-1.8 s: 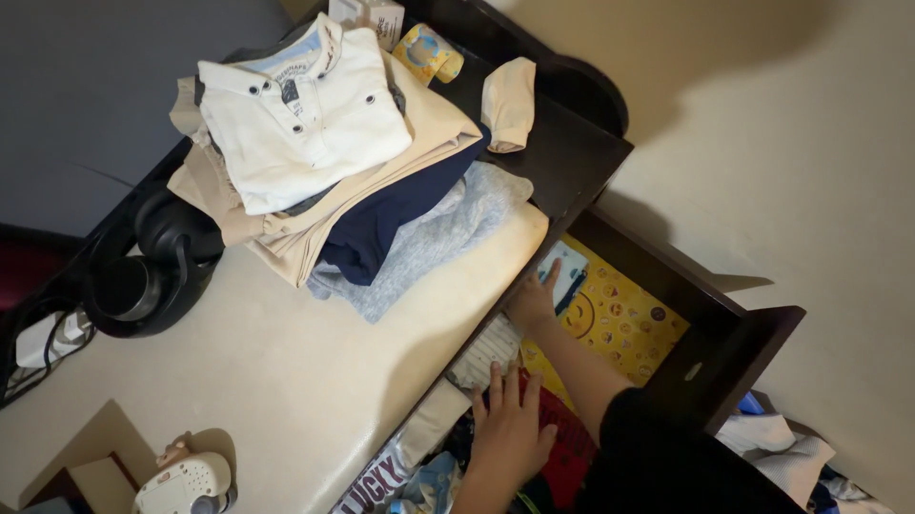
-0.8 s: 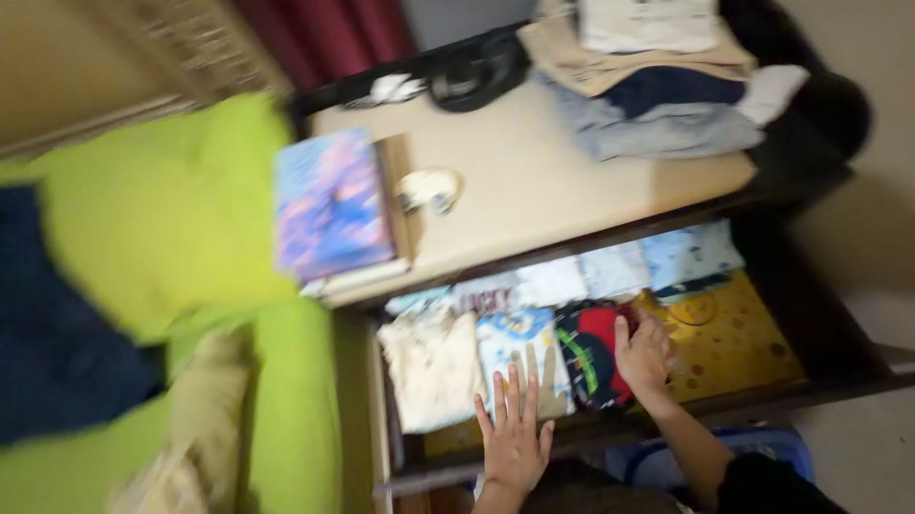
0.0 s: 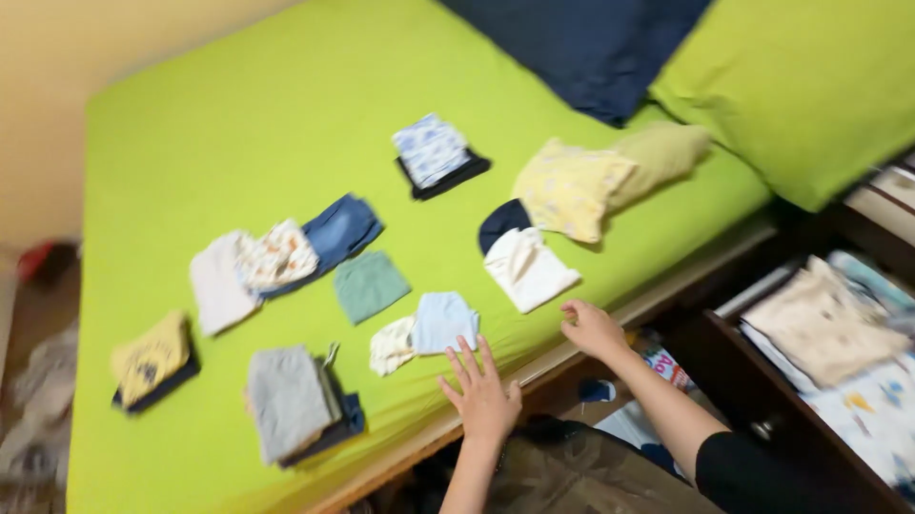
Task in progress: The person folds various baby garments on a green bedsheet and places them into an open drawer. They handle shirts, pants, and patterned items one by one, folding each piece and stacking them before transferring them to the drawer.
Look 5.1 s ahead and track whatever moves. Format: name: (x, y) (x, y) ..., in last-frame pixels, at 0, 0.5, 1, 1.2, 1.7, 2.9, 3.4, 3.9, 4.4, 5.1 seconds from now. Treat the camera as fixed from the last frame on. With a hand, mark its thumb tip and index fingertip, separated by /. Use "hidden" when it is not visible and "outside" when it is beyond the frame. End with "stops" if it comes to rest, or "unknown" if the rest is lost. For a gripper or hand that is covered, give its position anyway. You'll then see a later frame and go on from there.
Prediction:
white folded baby pants: (529, 268) (535, 245) (470, 205) (445, 280) (446, 276) (268, 347) (246, 309) stops
cream tree-print shorts: (392, 346) (392, 346) (392, 346) (392, 346) (392, 346) (408, 314) (385, 305) (341, 288) (283, 341) (282, 350)
left hand: (515, 384)/(475, 336) (448, 330)/(419, 302) (420, 280)/(420, 288) (408, 274)/(416, 288) (396, 283)/(385, 266) (260, 346)/(226, 335) (309, 295)/(297, 278) (299, 284)/(303, 284) (245, 333)/(223, 322) (276, 328)/(269, 309)
right hand: (564, 322)/(566, 307) (539, 256)/(541, 259) (471, 215)/(464, 215) (445, 319)/(435, 331) (460, 297)/(460, 314) (376, 332)/(374, 325) (369, 280)/(385, 256) (325, 270)/(324, 267) (296, 340)/(302, 309) (310, 375)/(288, 345)

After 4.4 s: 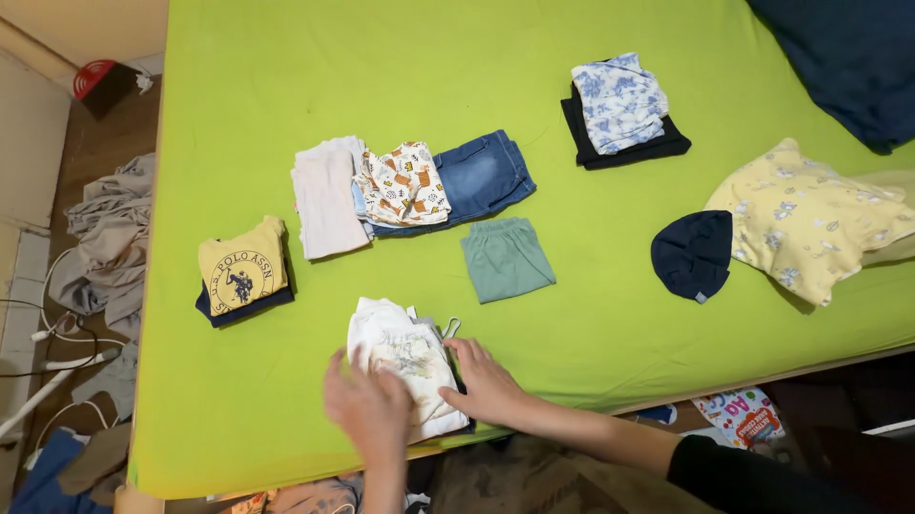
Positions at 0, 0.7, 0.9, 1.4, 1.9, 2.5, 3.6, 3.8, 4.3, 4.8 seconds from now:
white folded baby pants: (380, 331) (380, 331) (380, 331) (380, 331) (380, 331) (380, 331) (384, 338) (438, 290) (542, 266) (578, 261)
cream tree-print shorts: (416, 374) (409, 380) (409, 380) (409, 380) (409, 380) (409, 380) (418, 395) (471, 362) (552, 330) (571, 326)
stack of gray and navy pants: (455, 383) (455, 383) (455, 383) (455, 383) (455, 383) (455, 383) (445, 370) (474, 365) (541, 352) (577, 346)
orange animal-print shorts: (402, 186) (402, 186) (402, 186) (402, 186) (414, 188) (470, 220) (546, 330) (546, 330) hidden hidden
left hand: (386, 372)/(359, 349) (411, 357)/(405, 328) (409, 361)/(403, 330) (418, 359)/(410, 327) (427, 351)/(417, 321) (421, 345)/(414, 316) (394, 381)/(380, 367) (444, 360)/(422, 336) (534, 336)/(469, 318) (548, 332)/(489, 327)
right hand: (444, 391)/(449, 341) (441, 424)/(416, 374) (457, 388)/(432, 372) (457, 206)/(467, 194) (425, 193)/(437, 197) (504, 237)/(498, 217) (424, 410)/(449, 349) (492, 387)/(500, 327) (559, 351)/(577, 310) (589, 321)/(584, 298)

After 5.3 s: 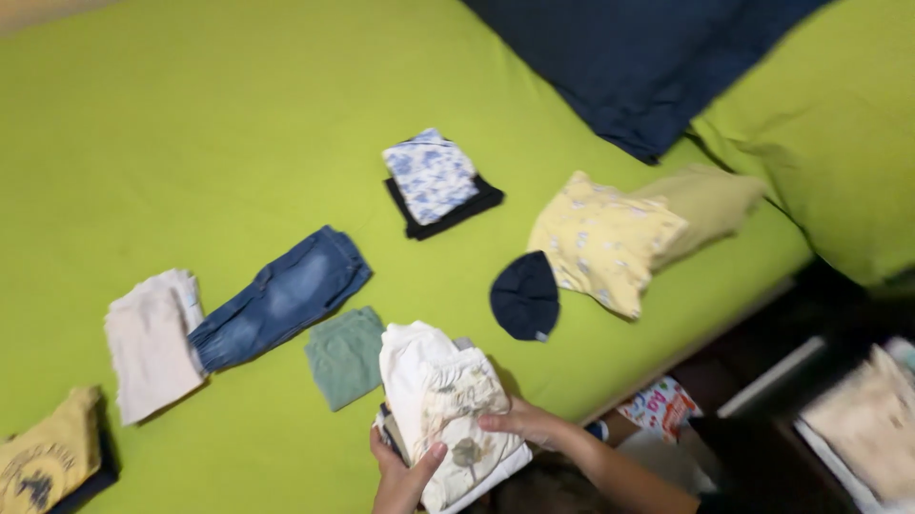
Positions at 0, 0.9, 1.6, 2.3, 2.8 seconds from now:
white folded baby pants: (416, 360) outside outside outside outside
cream tree-print shorts: (466, 425) outside outside outside outside
stack of gray and navy pants: (400, 428) outside outside hidden hidden
left hand: (440, 445)/(378, 417) outside outside outside outside
right hand: (480, 422)/(467, 393) outside outside outside outside

